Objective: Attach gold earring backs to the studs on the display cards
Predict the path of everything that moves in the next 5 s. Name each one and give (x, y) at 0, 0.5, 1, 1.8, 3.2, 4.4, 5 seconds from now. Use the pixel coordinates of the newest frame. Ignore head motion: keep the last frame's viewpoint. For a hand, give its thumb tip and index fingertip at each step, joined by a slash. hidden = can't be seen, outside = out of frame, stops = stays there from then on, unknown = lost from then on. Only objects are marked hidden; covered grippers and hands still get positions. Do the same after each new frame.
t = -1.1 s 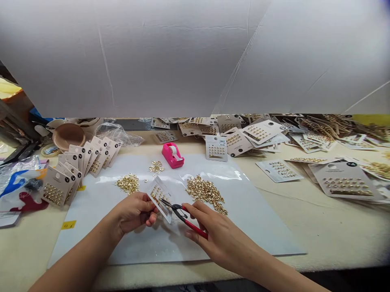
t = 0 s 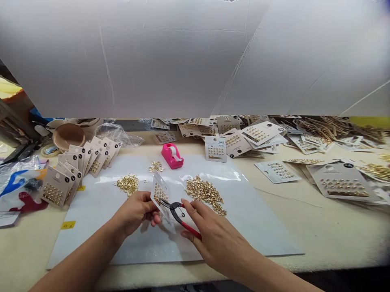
white earring display card with gold studs: (160, 195) (157, 184) (127, 169) (127, 169) (150, 184) stops
red-handled pliers: (180, 215) (237, 182) (243, 192) stops
left hand: (166, 204)/(164, 207) (162, 202)/(162, 197) (140, 185)/(137, 179) (138, 181)/(136, 180) (156, 194)/(161, 191) (160, 197)/(161, 193) (155, 197)/(158, 196)
right hand: (186, 229)/(179, 205) (231, 189)/(241, 179) (195, 193)/(188, 196) (164, 199)/(163, 202) (166, 193)/(167, 196) (167, 193)/(167, 197) (166, 194)/(165, 200)

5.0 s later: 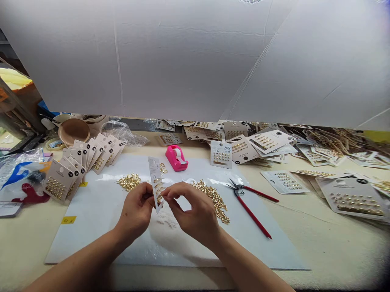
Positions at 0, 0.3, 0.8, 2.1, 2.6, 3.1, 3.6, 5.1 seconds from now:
white earring display card with gold studs: (156, 184) (156, 184) (156, 184) (154, 177) (161, 168) (160, 167) (129, 154) (147, 168)
left hand: (158, 198)/(162, 198) (158, 199)/(160, 199) (158, 198)/(159, 200) (149, 192)/(151, 197) outside (113, 193)/(114, 188) (133, 169)/(131, 158) (152, 184)/(148, 173)
right hand: (171, 196)/(169, 202) (172, 195)/(172, 199) (172, 196)/(172, 201) (162, 197)/(168, 201) (172, 181)/(172, 188) (175, 181)/(175, 189) (162, 177)/(157, 181) (156, 185)/(153, 188)

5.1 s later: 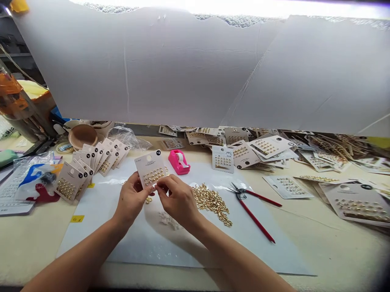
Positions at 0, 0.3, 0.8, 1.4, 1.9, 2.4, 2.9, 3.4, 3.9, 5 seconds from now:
white earring display card with gold studs: (152, 170) (154, 170) (160, 176) (158, 181) (145, 190) (140, 185) (140, 186) stops
red-handled pliers: (251, 203) (251, 203) (251, 203) (251, 203) (251, 203) (251, 203) (251, 203) (249, 200) (249, 197) (207, 202)
left hand: (156, 185)/(153, 174) (159, 187)/(156, 176) (160, 189)/(157, 173) (161, 189)/(156, 185) (156, 192)/(156, 185) (149, 180)/(156, 175) (153, 184)/(157, 174) (155, 186)/(159, 179) (155, 186)/(159, 178) (156, 186)/(161, 181)
right hand: (160, 186)/(158, 189) (159, 186)/(155, 187) (162, 191)/(158, 186) (162, 189)/(162, 192) (163, 191)/(158, 190) (207, 185)/(204, 184) (193, 194)/(190, 198) (235, 196)/(241, 189) (247, 203)/(249, 193) (213, 211)/(203, 195)

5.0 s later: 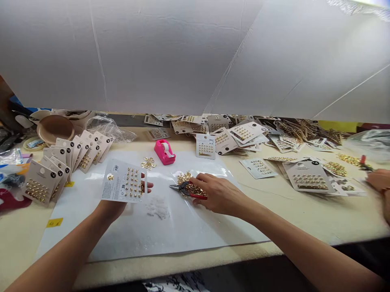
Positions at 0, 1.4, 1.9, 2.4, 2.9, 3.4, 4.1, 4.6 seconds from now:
white earring display card with gold studs: (125, 181) (127, 186) (130, 189) (123, 181) (120, 179) (116, 177) (121, 180) (132, 190)
red-handled pliers: (190, 191) (165, 196) (167, 198) (218, 177) (222, 182) stops
left hand: (138, 181)/(145, 174) (138, 180)/(145, 184) (129, 178)/(143, 183) (137, 178)/(137, 178) (134, 176)/(133, 176) (133, 180)/(129, 174) (136, 179)/(134, 177) (148, 185)/(151, 186)
right hand: (196, 198)/(187, 183) (168, 206)/(163, 185) (170, 208)/(164, 185) (213, 180)/(222, 173) (157, 204)/(152, 208) (151, 203)/(149, 204) (157, 192)/(153, 194) (151, 189)/(150, 190)

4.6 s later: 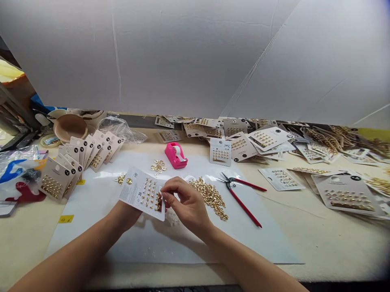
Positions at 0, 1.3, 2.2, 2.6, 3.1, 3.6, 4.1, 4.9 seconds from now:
white earring display card with gold studs: (143, 193) (143, 195) (145, 194) (150, 197) (146, 186) (156, 169) (133, 157) (149, 166)
left hand: (161, 190)/(163, 191) (158, 189)/(162, 194) (160, 194)/(156, 197) (158, 200)/(155, 204) (156, 188)/(154, 187) (154, 185)/(149, 173) (137, 171)/(130, 162) (150, 182)/(147, 170)
right hand: (163, 194)/(162, 195) (162, 195)/(161, 197) (162, 196)/(160, 198) (161, 199)/(159, 203) (160, 205)/(161, 203) (168, 187)/(174, 191) (164, 186)/(150, 178) (165, 180)/(163, 183)

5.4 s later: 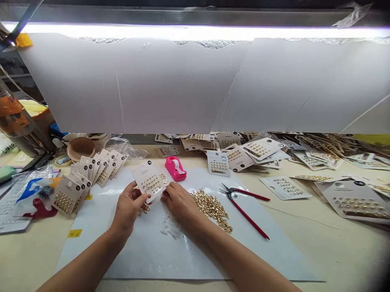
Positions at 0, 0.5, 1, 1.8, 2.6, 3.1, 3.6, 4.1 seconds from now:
white earring display card with gold studs: (151, 181) (151, 181) (156, 185) (158, 184) (166, 193) (159, 205) (146, 196) (120, 177)
left hand: (150, 192)/(145, 181) (153, 195)/(146, 184) (157, 201)/(155, 189) (156, 198)/(153, 186) (166, 206)/(158, 204) (166, 210)/(163, 209) (159, 202)/(160, 194) (137, 181)/(133, 175)
right hand: (164, 196)/(164, 196) (169, 196)/(169, 198) (166, 201)/(164, 205) (178, 185)/(180, 189) (163, 204)/(166, 206) (166, 206)/(165, 209) (182, 198)/(180, 198) (194, 196)/(188, 199)

